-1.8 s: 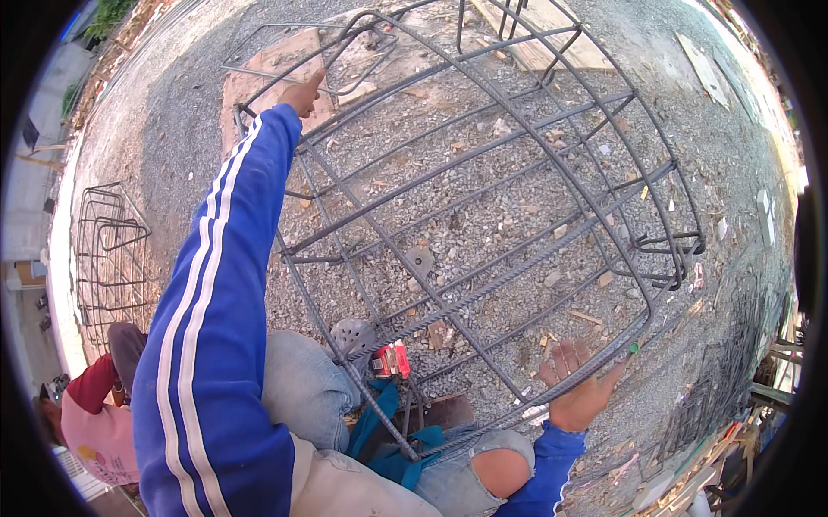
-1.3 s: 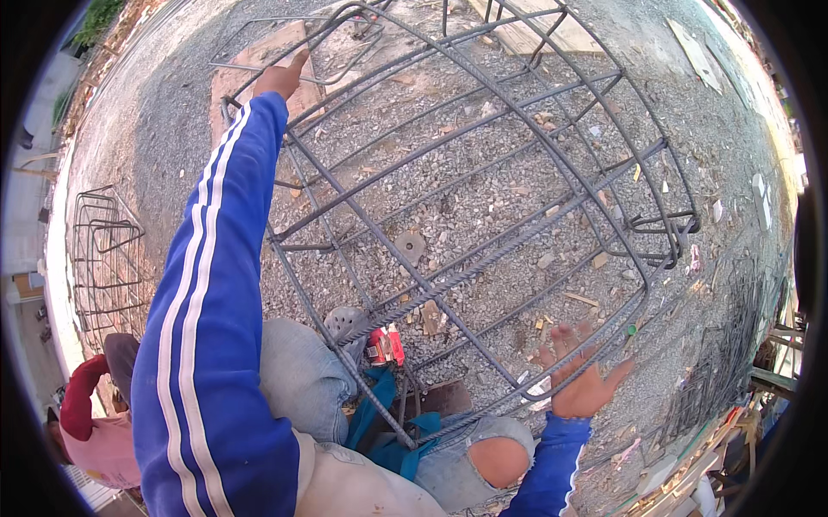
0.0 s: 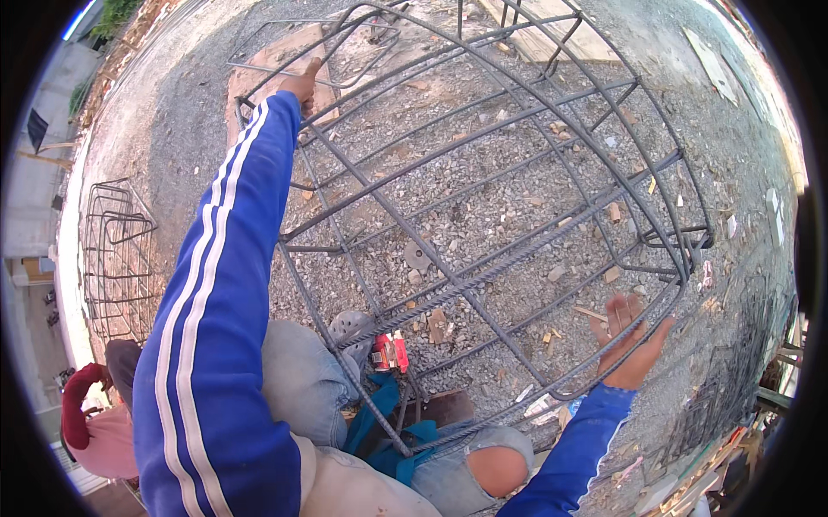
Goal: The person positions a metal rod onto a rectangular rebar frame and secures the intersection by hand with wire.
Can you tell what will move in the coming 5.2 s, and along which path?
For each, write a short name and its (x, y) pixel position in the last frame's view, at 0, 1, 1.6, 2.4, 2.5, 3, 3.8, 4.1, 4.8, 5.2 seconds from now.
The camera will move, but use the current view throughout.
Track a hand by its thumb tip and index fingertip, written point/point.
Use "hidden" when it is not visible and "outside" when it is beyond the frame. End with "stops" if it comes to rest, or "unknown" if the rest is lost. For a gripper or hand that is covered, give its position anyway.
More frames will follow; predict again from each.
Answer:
rectangular bent rebar loop (stirrup): (569, 125) (555, 131) (557, 129) (559, 143) (563, 142) (563, 147) (469, 228) (474, 206) (447, 214) (431, 234)
left hand: (320, 58)/(312, 92) (317, 81)/(315, 91) (311, 65)/(307, 87) (313, 36)/(292, 56) (315, 37)/(293, 57) (377, 46)/(349, 17) (483, 195)/(445, 154) (444, 90)/(415, 53) (391, 70)/(350, 53) (355, 85)/(320, 63)
right hand: (670, 315)/(633, 295) (655, 339)/(620, 309) (658, 337)/(621, 313) (648, 351)/(616, 309) (649, 344)/(618, 300) (650, 320)/(668, 305) (530, 399)/(551, 373) (530, 357)/(552, 334) (506, 359)/(509, 367) (487, 374)/(491, 377)

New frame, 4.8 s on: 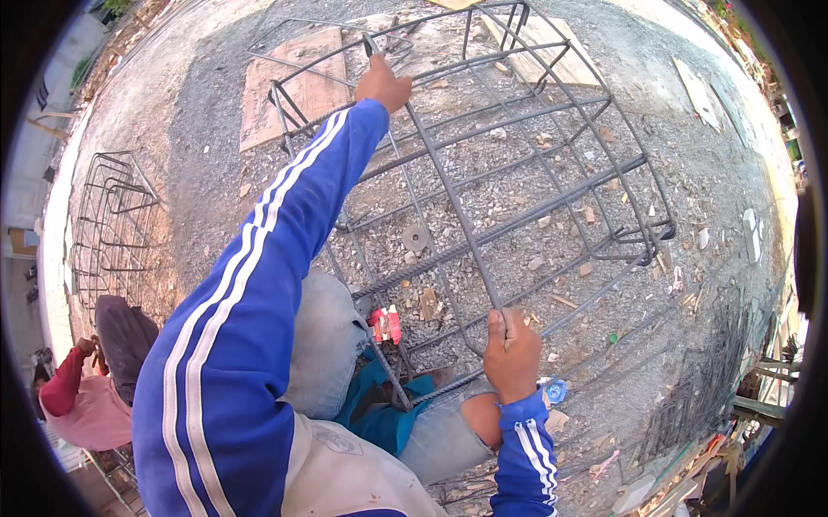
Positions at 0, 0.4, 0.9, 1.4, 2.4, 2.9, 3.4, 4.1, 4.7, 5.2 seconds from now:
rectangular bent rebar loop (stirrup): (450, 194) (437, 207) (416, 202) (424, 213) (415, 202) (422, 227) (386, 244) (391, 235) (372, 189) (398, 169)
left hand: (411, 77)/(377, 58) (381, 85)/(351, 63) (366, 95)/(339, 69) (354, 66)/(359, 79) (322, 61)/(321, 60) (325, 56)/(325, 58) (319, 61)/(321, 62) (307, 79)/(311, 81) stops
right hand: (496, 313)/(498, 324) (480, 327)/(482, 333) (475, 329)/(477, 347) (481, 326)/(474, 347) (480, 327)/(486, 335) (482, 328)/(492, 323) (438, 358)/(453, 350) (455, 360)/(463, 350) (445, 327)/(451, 338) (480, 277)/(495, 314)

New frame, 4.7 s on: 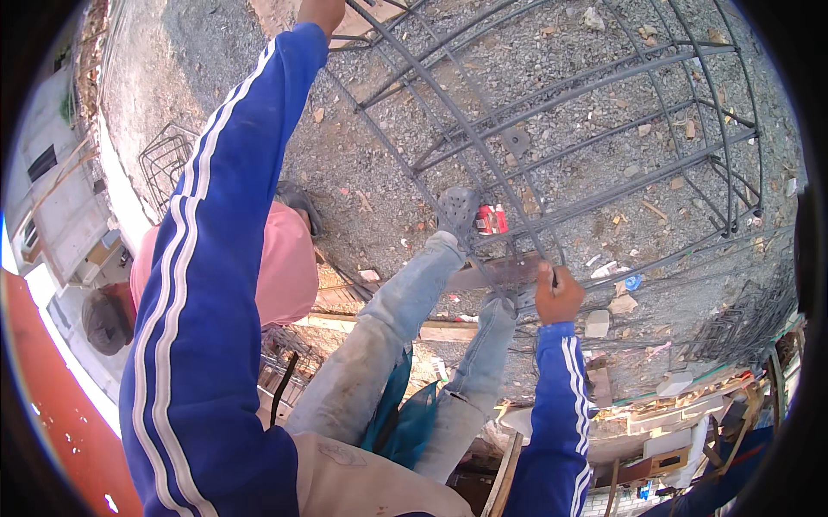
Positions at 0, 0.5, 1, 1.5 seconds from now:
rectangular bent rebar loop (stirrup): (466, 127) (490, 104) (468, 126) (468, 121)
left hand: outside outside outside/(339, 3) outside/(344, 18)
right hand: (544, 262)/(548, 265) (576, 226)/(585, 253) (544, 267)/(551, 296) (549, 260)/(554, 283)

